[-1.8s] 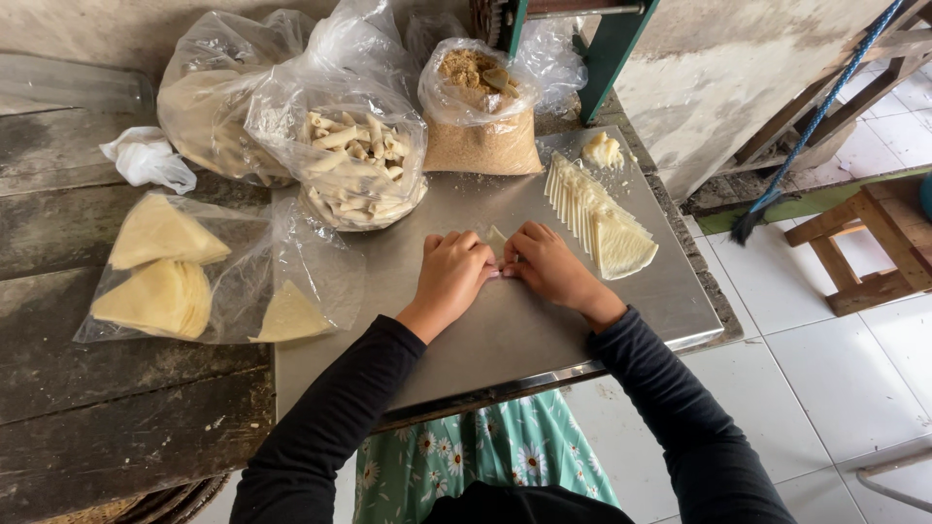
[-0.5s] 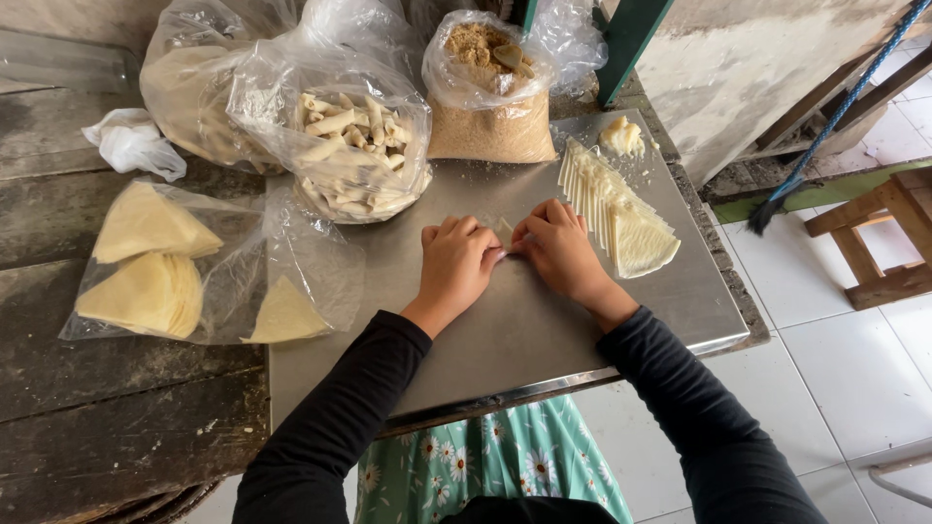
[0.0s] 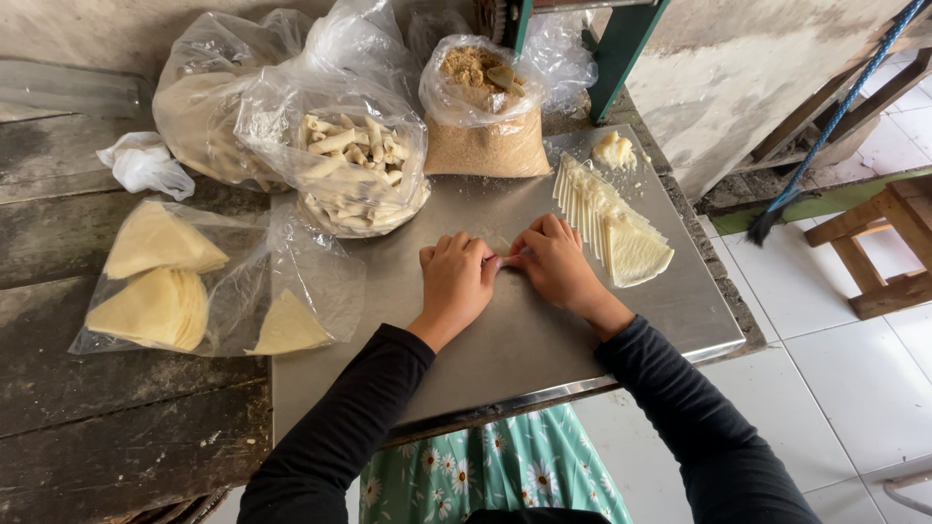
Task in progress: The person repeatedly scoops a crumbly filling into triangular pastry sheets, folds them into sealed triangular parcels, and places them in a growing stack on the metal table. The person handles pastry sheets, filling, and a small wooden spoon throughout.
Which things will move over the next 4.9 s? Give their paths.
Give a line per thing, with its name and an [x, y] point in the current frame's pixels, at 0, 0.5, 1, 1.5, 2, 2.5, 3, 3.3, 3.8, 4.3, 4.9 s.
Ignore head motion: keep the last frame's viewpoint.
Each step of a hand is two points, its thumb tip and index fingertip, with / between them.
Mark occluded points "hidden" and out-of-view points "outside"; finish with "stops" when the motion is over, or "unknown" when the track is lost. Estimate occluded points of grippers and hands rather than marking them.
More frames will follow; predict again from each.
triangular pastry sheet: [501, 252] [505, 251] [500, 230] [503, 228] [501, 219] [498, 218] [503, 222] [408, 134] hidden hidden hidden
left hand: [500, 260]/[489, 261] [494, 250]/[479, 227] [479, 215]/[474, 178] [499, 220]/[490, 217] [489, 220]/[487, 220] [493, 229]/[489, 219] [499, 219]/[498, 216] [387, 147]/[377, 142] [593, 280]/[606, 268] [609, 259]/[610, 254] [619, 274]/[617, 273]
right hand: [510, 262]/[516, 255] [512, 246]/[523, 227] [500, 212]/[513, 192] [505, 187]/[518, 179] [497, 222]/[507, 203] [500, 233]/[502, 211] [501, 231]/[510, 199] [609, 256]/[625, 233] [619, 294]/[624, 270] [632, 265]/[630, 259] [656, 268]/[660, 253]

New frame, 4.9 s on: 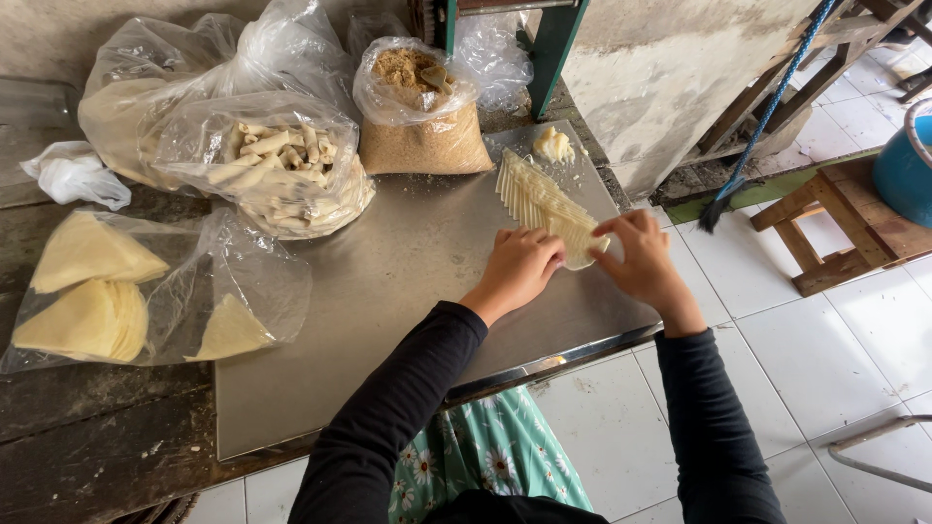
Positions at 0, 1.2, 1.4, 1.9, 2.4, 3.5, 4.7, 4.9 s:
triangular pastry sheet: [581, 245] [468, 238] [466, 241] stops
small wooden spoon: [434, 77] [434, 77] [428, 69] [430, 50] [426, 66] [444, 60] [473, 245] [483, 252]
left hand: [560, 260]/[558, 259] [437, 248]/[435, 237] [437, 247]/[435, 245] [438, 247]/[431, 238] [441, 247]/[432, 241] [432, 250]/[431, 236] [436, 256]/[432, 239] [437, 256]/[433, 240]
right hand: [594, 252]/[597, 238] [450, 105]/[475, 72] [429, 70]/[447, 65] [440, 16]/[446, 21] [434, 57]/[438, 58] [477, 36]/[468, 44] [503, 245]/[495, 242] [507, 253]/[498, 249]

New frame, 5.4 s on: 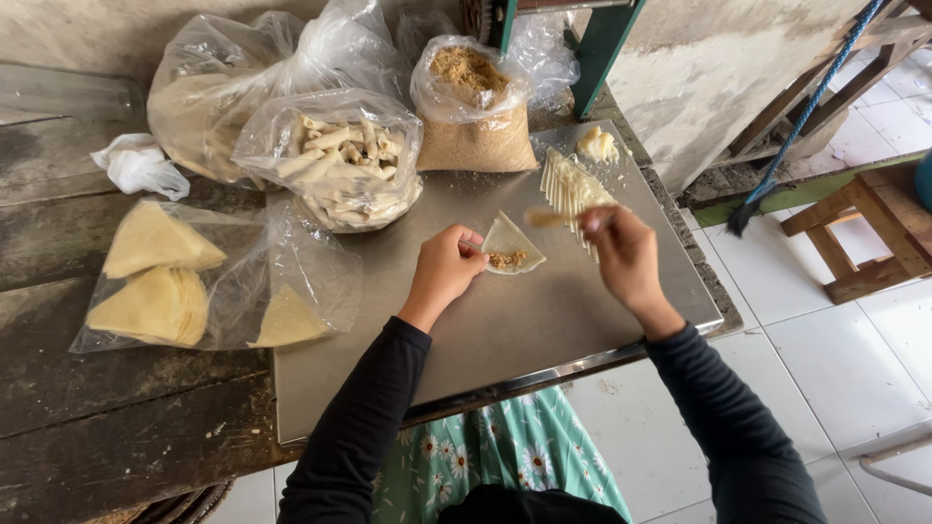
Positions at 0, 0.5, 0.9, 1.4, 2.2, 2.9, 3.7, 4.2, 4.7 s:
small wooden spoon: [555, 220] [482, 57] [510, 59] [535, 221] [534, 262] [481, 80] stops
right hand: [589, 220]/[584, 221] [504, 39]/[500, 42] [553, 47]/[542, 48] [576, 207]/[563, 211] [559, 280]/[553, 271] [501, 114]/[503, 98] [542, 255]/[535, 249] [514, 259]/[507, 247] [516, 267]/[505, 257]

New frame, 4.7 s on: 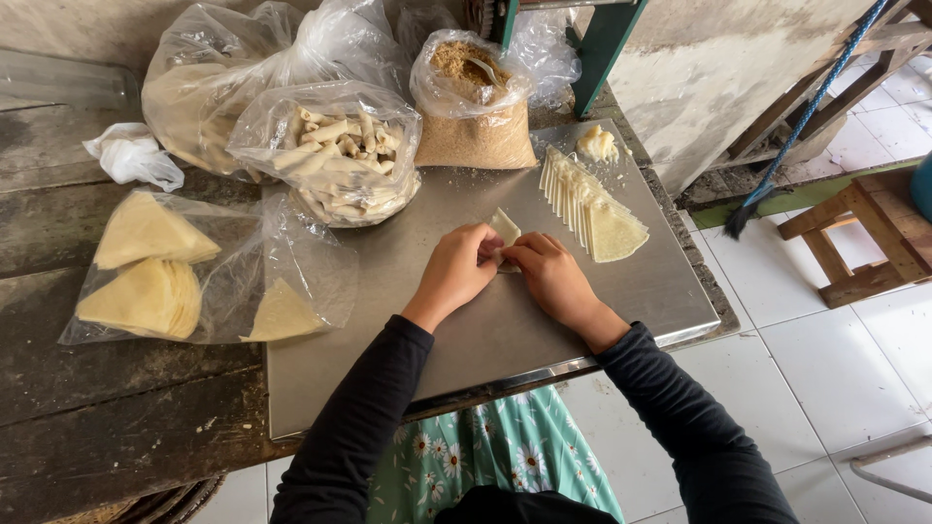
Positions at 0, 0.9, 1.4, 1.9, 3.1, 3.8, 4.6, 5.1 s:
triangular pastry sheet: [505, 242] [504, 243] [501, 245] [504, 241] [502, 240] [498, 224] [435, 127] hidden
left hand: [498, 255]/[497, 244] [497, 250]/[491, 252] [498, 246]/[492, 244] [496, 246]/[487, 244] [500, 245]/[493, 240] [477, 200]/[474, 185] [424, 142]/[409, 137] [594, 245]/[593, 240]
right hand: [517, 263]/[505, 252] [510, 260]/[507, 255] [505, 247]/[512, 241] [509, 248]/[516, 245] [510, 247]/[516, 238] [497, 202]/[511, 194] [635, 126]/[622, 145] [645, 125]/[634, 145]

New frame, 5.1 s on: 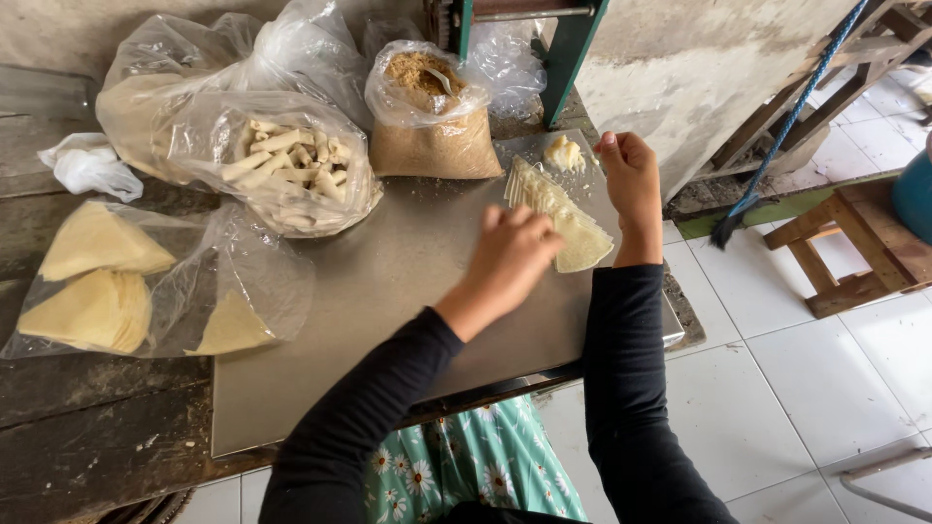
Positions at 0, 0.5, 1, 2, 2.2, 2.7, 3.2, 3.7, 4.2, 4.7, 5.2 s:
triangular pastry sheet: [584, 243] [586, 233] [579, 161] [464, 247] stops
small wooden spoon: [441, 82] [441, 82] [441, 82] [445, 72] [440, 64] [442, 58] [459, 56] [473, 63] [487, 86] [485, 231] [480, 254]
left hand: [553, 251]/[553, 246] [565, 235]/[565, 232] [544, 265]/[554, 256] [445, 247]/[435, 227] [453, 253]/[435, 229] [444, 248]/[437, 228] [443, 246]/[435, 228] [448, 240]/[432, 228] [441, 253]/[432, 228] stops
right hand: [606, 130]/[596, 151] [581, 219]/[577, 207] [594, 146]/[594, 143] [455, 58]/[455, 55] [436, 40]/[438, 32] [452, 40]/[453, 42] [472, 26]/[474, 35] [503, 35]/[492, 48] [539, 73]/[525, 78] [520, 215]/[509, 217] [498, 260]/[490, 251]

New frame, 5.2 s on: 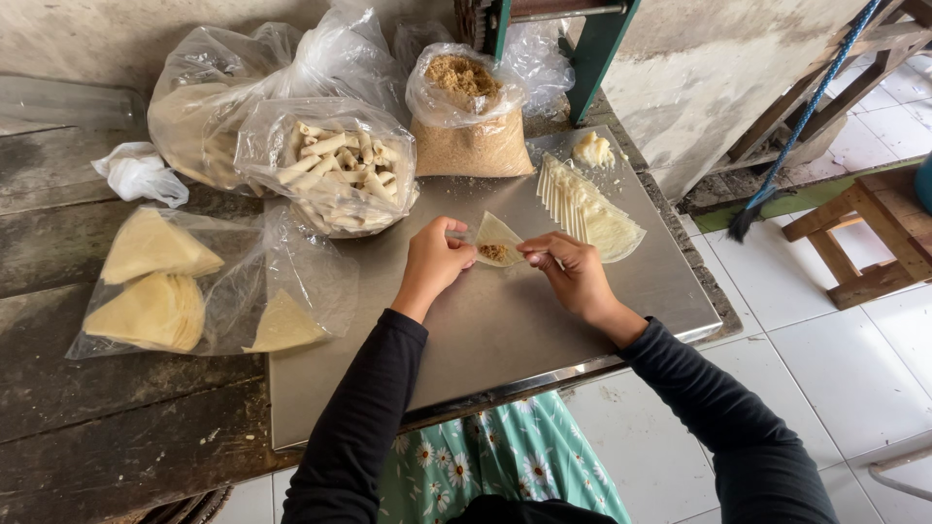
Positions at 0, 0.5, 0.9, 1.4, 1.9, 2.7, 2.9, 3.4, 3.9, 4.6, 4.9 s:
small wooden spoon: [513, 252] [527, 250] [533, 123] [467, 83] stops
left hand: [471, 250]/[464, 228] [472, 249]/[464, 227] [471, 244]/[471, 230] [486, 246]/[478, 234] [489, 248]/[481, 246] [488, 247]/[483, 247] [491, 269]/[485, 257] [485, 241]/[482, 242] [483, 243]/[478, 246] [484, 235]/[478, 237] [483, 243]/[477, 245]
right hand: [532, 257]/[524, 248] [554, 263]/[544, 257] [576, 143]/[560, 136] [503, 174]/[506, 174] [524, 249]/[536, 246] [503, 260]/[495, 249] [500, 263]/[494, 251] [495, 242]/[499, 239] [508, 243]/[499, 240] [496, 234]/[499, 229] [499, 243]/[498, 237]

